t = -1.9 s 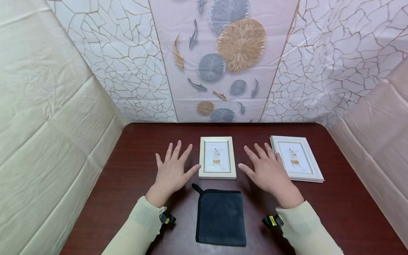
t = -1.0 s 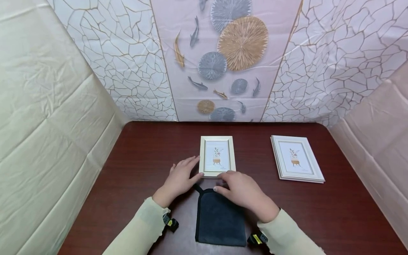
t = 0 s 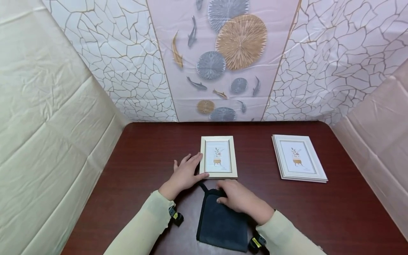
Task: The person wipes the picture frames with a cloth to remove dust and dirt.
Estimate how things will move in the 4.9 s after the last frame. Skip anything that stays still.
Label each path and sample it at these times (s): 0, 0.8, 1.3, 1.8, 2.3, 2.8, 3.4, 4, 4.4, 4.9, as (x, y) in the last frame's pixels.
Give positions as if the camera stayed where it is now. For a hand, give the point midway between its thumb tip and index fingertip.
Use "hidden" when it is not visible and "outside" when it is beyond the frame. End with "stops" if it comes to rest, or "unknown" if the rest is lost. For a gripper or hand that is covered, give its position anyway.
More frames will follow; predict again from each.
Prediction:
dark cleaning cloth with loop: (224, 219) (248, 198) (248, 191) (247, 191) (246, 190) (243, 188) (241, 182) (241, 175) (241, 170) (240, 163)
right hand: (221, 197) (246, 174) (245, 167) (245, 166) (237, 177) (236, 174) (235, 168) (234, 160) (234, 157) (234, 152)

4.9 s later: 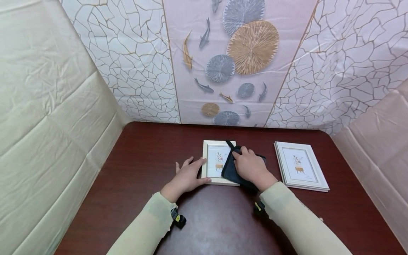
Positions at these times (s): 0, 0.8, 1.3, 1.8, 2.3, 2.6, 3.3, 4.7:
dark cleaning cloth with loop: (244, 168) (243, 160) (243, 159) (243, 157) (239, 153) (236, 152) (227, 151) (224, 151)
right hand: (238, 157) (237, 149) (236, 148) (236, 147) (230, 145) (227, 145) (218, 145) (214, 146)

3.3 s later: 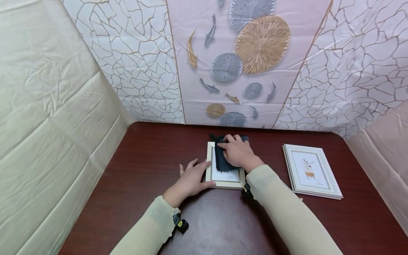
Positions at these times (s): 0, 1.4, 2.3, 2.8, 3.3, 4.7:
dark cleaning cloth with loop: (233, 153) (230, 154) (229, 153) (230, 153) (232, 154) (245, 158)
right hand: (224, 147) (220, 148) (220, 148) (221, 147) (223, 147) (239, 148)

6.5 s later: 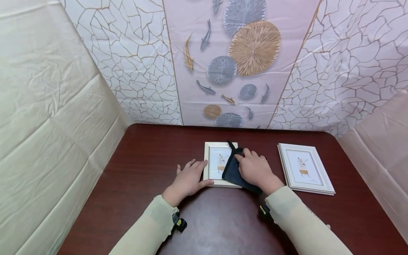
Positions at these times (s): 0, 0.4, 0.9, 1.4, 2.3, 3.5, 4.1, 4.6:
dark cleaning cloth with loop: (244, 171) (245, 174) (246, 180) (247, 186) (247, 192) (243, 190) (241, 188) (239, 186)
right hand: (241, 159) (241, 162) (241, 167) (242, 173) (243, 180) (236, 183) (233, 179) (232, 176)

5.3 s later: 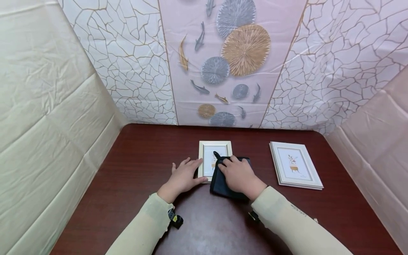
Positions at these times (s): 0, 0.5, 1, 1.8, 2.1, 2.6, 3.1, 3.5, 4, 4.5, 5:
dark cleaning cloth with loop: (231, 178) (230, 172) (230, 167) (229, 162) (229, 161) (228, 161) (225, 161) (223, 160) stops
right hand: (226, 168) (225, 164) (225, 158) (224, 154) (224, 154) (223, 154) (220, 154) (217, 154) (214, 153) stops

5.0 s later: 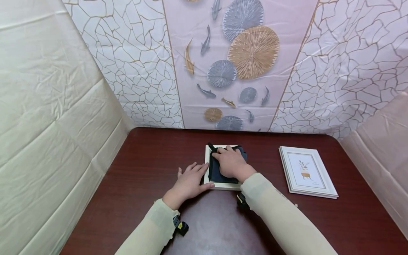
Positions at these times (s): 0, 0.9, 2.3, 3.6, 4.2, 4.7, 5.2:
dark cleaning cloth with loop: (228, 165) (229, 170) (229, 182) (230, 188) stops
right hand: (219, 158) (220, 164) (220, 175) (221, 181) (222, 182) (224, 182) (225, 182)

